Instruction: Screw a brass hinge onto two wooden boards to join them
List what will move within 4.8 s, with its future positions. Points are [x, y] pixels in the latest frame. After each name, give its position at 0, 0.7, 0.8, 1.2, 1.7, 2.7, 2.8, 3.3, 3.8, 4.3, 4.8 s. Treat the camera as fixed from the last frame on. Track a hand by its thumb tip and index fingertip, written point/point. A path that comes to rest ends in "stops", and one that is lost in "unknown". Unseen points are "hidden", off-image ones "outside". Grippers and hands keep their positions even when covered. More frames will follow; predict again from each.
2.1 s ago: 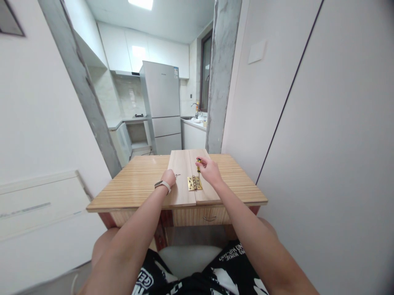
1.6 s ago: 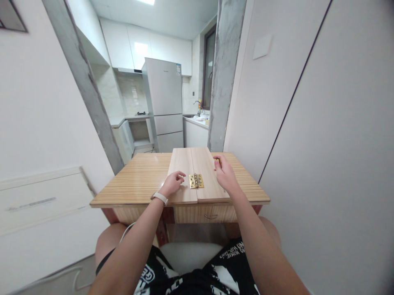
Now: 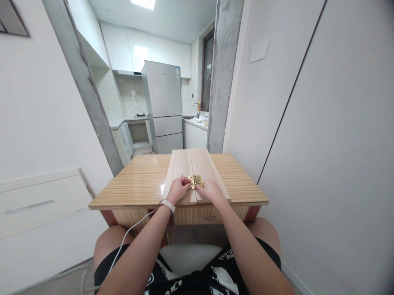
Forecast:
yellow and black screwdriver: [203, 184] [203, 186] [203, 185] [212, 175] [198, 170] [194, 169] [194, 169] [188, 170] stops
right hand: [197, 186]/[203, 188] [196, 187]/[203, 188] [196, 187]/[203, 188] [211, 157]/[208, 167] [204, 153]/[202, 162] [196, 154]/[195, 162] [196, 154]/[194, 162] [187, 160]/[185, 161] [184, 161]/[192, 162] [188, 162]/[185, 164] [183, 162]/[190, 163]

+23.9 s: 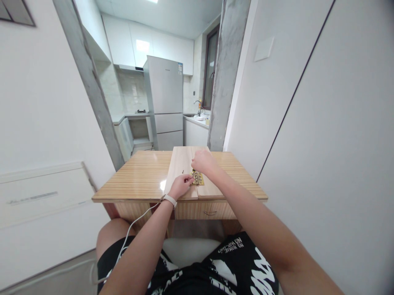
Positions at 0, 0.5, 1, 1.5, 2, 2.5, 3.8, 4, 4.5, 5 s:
yellow and black screwdriver: [194, 169] [193, 167] [194, 168] [194, 168] [194, 166] [214, 160] [220, 167] [215, 165] [209, 165] [205, 163]
small dark screw: [183, 171] [183, 171] [183, 171] [183, 172] [183, 173] [193, 172] [202, 179] stops
left hand: [195, 179]/[194, 182] [194, 180]/[193, 184] [183, 173]/[184, 170] [182, 172]/[183, 173] [181, 173]/[182, 173] [192, 173]/[193, 175] [203, 182]/[206, 183] stops
right hand: [193, 160]/[196, 161] [194, 162]/[190, 160] [195, 161]/[193, 161] [194, 161]/[194, 160] [193, 165]/[190, 159] [218, 153]/[217, 148] [223, 162]/[223, 158] [218, 161]/[217, 156] [210, 161]/[210, 156] [206, 159]/[202, 157]

